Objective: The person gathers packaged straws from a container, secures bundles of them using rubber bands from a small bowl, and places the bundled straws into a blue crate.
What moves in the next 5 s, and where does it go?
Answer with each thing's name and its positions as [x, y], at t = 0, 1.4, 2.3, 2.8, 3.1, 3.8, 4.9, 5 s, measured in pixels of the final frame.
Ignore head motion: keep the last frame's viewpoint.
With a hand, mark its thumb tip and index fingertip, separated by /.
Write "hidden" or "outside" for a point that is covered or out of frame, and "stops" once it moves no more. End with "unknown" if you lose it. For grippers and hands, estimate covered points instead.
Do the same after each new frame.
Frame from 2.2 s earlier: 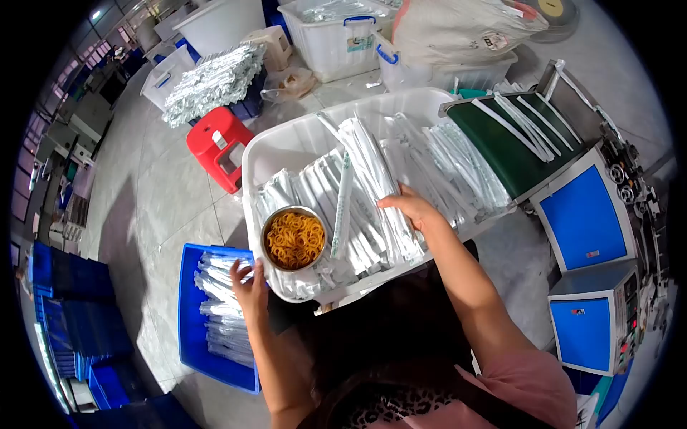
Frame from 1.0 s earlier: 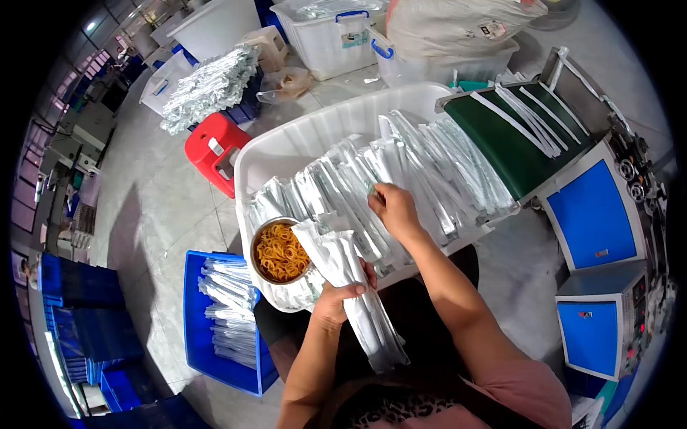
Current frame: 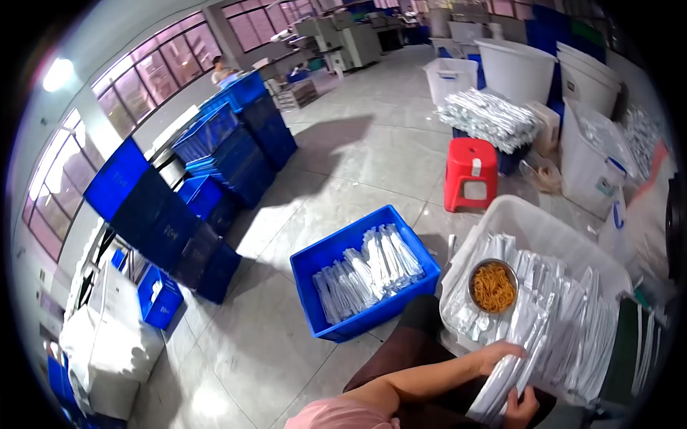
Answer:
bundle of white wrapped straws: [515, 356] [498, 365] [462, 352] [451, 343] [477, 348] [484, 381] [389, 278] [389, 278]
left hand: [522, 352]/[528, 350] [506, 368]/[519, 368] [476, 347]/[487, 332] [468, 330]/[474, 312] [490, 351]/[499, 337] [499, 384]/[511, 379] [359, 291]/[353, 283] [394, 312]/[390, 303]
right hand: [511, 384]/[514, 384] [534, 308]/[544, 285] [497, 277]/[492, 278] [493, 295]/[494, 293] [513, 321]/[515, 316] [513, 355]/[519, 320] [566, 331]/[582, 334] [582, 334]/[600, 341]

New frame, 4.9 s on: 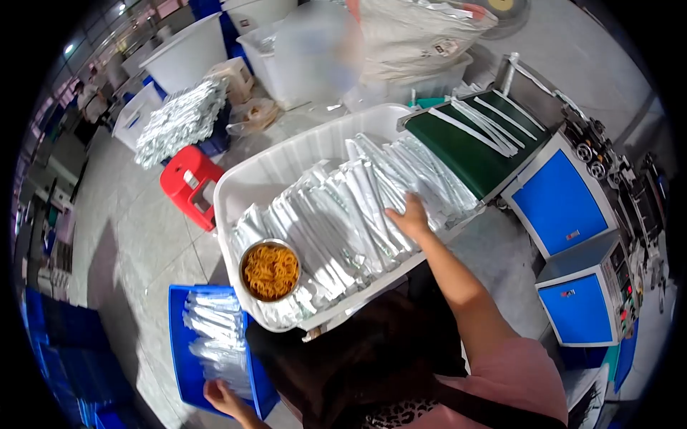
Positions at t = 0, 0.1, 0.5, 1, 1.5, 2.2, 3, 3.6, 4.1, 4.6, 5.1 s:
bundle of white wrapped straws: hidden hidden [425, 175] [412, 178] [403, 201] [358, 275] [357, 296] [363, 315] [369, 334] [295, 352] [286, 364]
left hand: [217, 382]/[208, 381] [248, 369]/[238, 366] [286, 340]/[276, 335] [285, 337]/[282, 334] [310, 331]/[306, 329] [360, 270]/[367, 261] [357, 291]/[372, 275] [366, 342]/[395, 315] [369, 331]/[399, 300] [309, 354]/[305, 330] [285, 363]/[289, 335]
right hand: [387, 211]/[406, 193] [406, 192]/[432, 176] [425, 179]/[447, 174] [413, 192]/[423, 180] [401, 209]/[410, 199] [413, 193]/[428, 187] [382, 314]/[382, 307] [341, 282]/[319, 231] [353, 298]/[332, 285] [267, 271]/[269, 262] [272, 266]/[271, 260]

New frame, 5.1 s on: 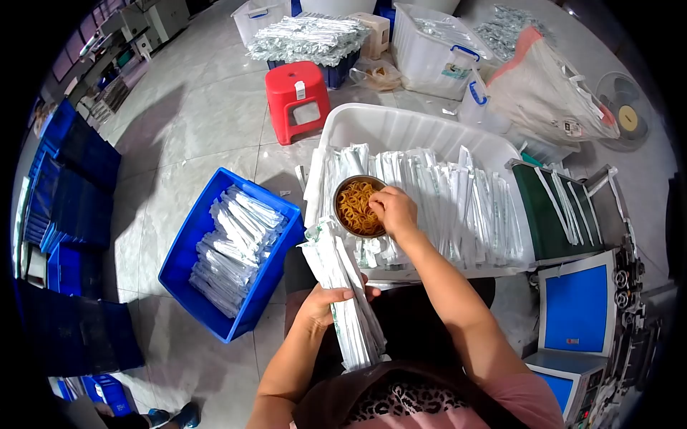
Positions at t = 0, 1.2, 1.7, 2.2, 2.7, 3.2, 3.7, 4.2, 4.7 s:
bundle of white wrapped straws: [346, 298] [342, 289] [350, 290] [358, 279] [342, 308] [383, 321] [360, 304] [204, 262] [231, 244]
left hand: [351, 296]/[363, 272] [358, 282]/[351, 260] [367, 285]/[355, 259] [373, 268]/[364, 246] [349, 320]/[372, 292] [394, 340]/[410, 314] [375, 364]/[366, 330] [214, 263]/[214, 262] [241, 242]/[229, 249]
right hand: [371, 204]/[373, 199] [384, 204]/[382, 207] [381, 203]/[380, 204] [375, 238]/[375, 225] [414, 269]/[416, 279] [395, 308]/[385, 244] [355, 321]/[340, 295] [332, 311]/[328, 298] [331, 318]/[333, 315]

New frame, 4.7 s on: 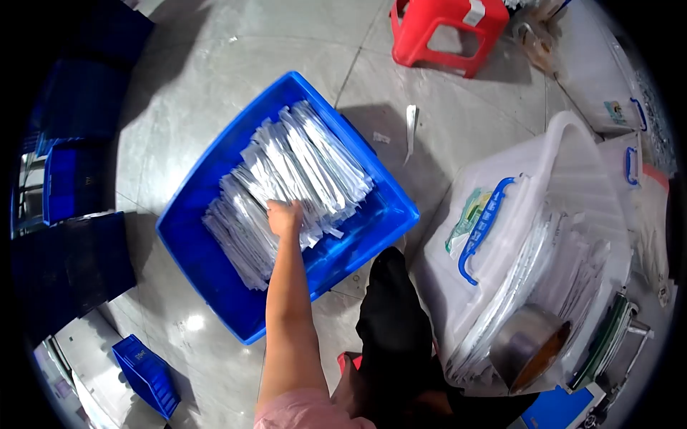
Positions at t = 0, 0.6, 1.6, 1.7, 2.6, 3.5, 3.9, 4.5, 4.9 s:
bundle of white wrapped straws: [277, 198] [293, 201] hidden hidden hidden hidden hidden hidden hidden
bundle of white wrapped straws: hidden hidden [570, 317] [573, 319] [544, 387] [532, 391] outside outside outside
left hand: [294, 202]/[271, 204] [276, 187]/[252, 177] [441, 381]/[452, 374] [435, 384]/[450, 378] [571, 383]/[568, 375] [554, 393]/[554, 385] outside outside outside
right hand: [406, 409]/[408, 403] [431, 424]/[423, 411] [564, 329]/[577, 320] [568, 331]/[582, 322] [549, 397]/[555, 377] [558, 351]/[569, 344] outside [540, 378]/[545, 373] outside

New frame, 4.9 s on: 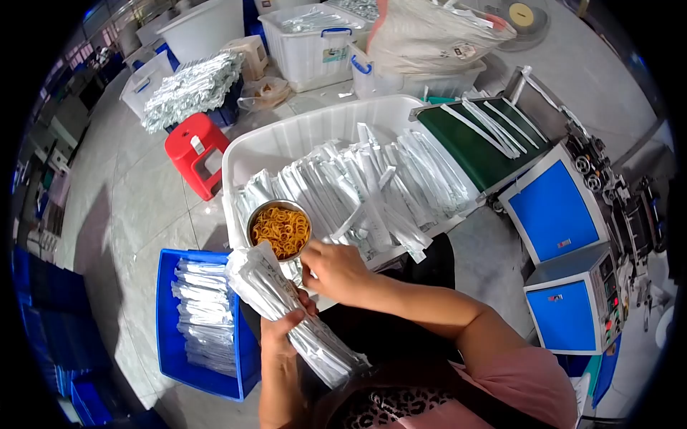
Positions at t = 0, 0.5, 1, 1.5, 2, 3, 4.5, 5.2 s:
bundle of white wrapped straws: [292, 316] [317, 323] [354, 320] [200, 353] [209, 300] [209, 300] hidden hidden
bundle of white wrapped straws: hidden hidden hidden hidden hidden [362, 188] [355, 219] [372, 281]
left hand: [303, 317]/[300, 284] [308, 339]/[333, 309] [369, 340]/[368, 300] [208, 362]/[216, 355] [279, 314]/[263, 302] [290, 309]/[285, 303] [368, 198]/[372, 196] [377, 271]/[395, 247]
right hand: [310, 271]/[309, 262] [330, 273]/[311, 248] [331, 289]/[303, 245] [286, 338]/[271, 323] [359, 202]/[388, 184] [366, 204]/[383, 180] [374, 237]/[384, 201] [342, 163]/[335, 161]

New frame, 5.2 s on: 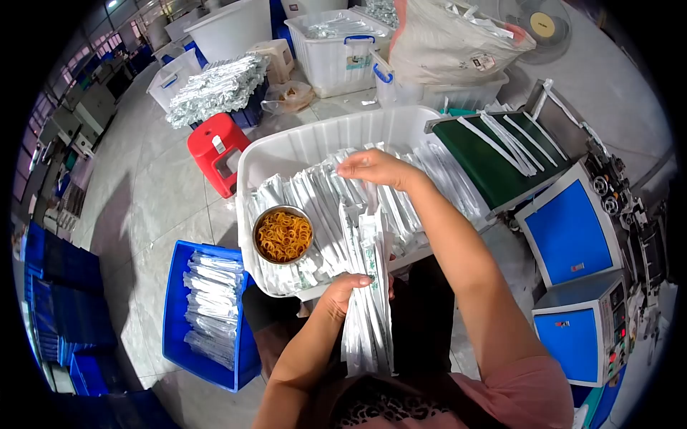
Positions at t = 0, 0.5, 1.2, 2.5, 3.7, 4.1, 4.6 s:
bundle of white wrapped straws: [367, 292] [356, 300] [334, 302] [291, 321] [321, 331] [326, 330] [335, 324]
left hand: [365, 283]/[390, 261] [351, 284]/[374, 272] [328, 285]/[326, 260] [282, 319]/[285, 300] [327, 329]/[338, 297] [340, 319]/[352, 305] [355, 334]/[363, 313]
right hand: [341, 175]/[338, 172] [321, 238]/[324, 218] [336, 342]/[325, 328] [283, 240]/[284, 233] [372, 263]/[368, 267] [329, 294]/[329, 257] [332, 303]/[319, 272]

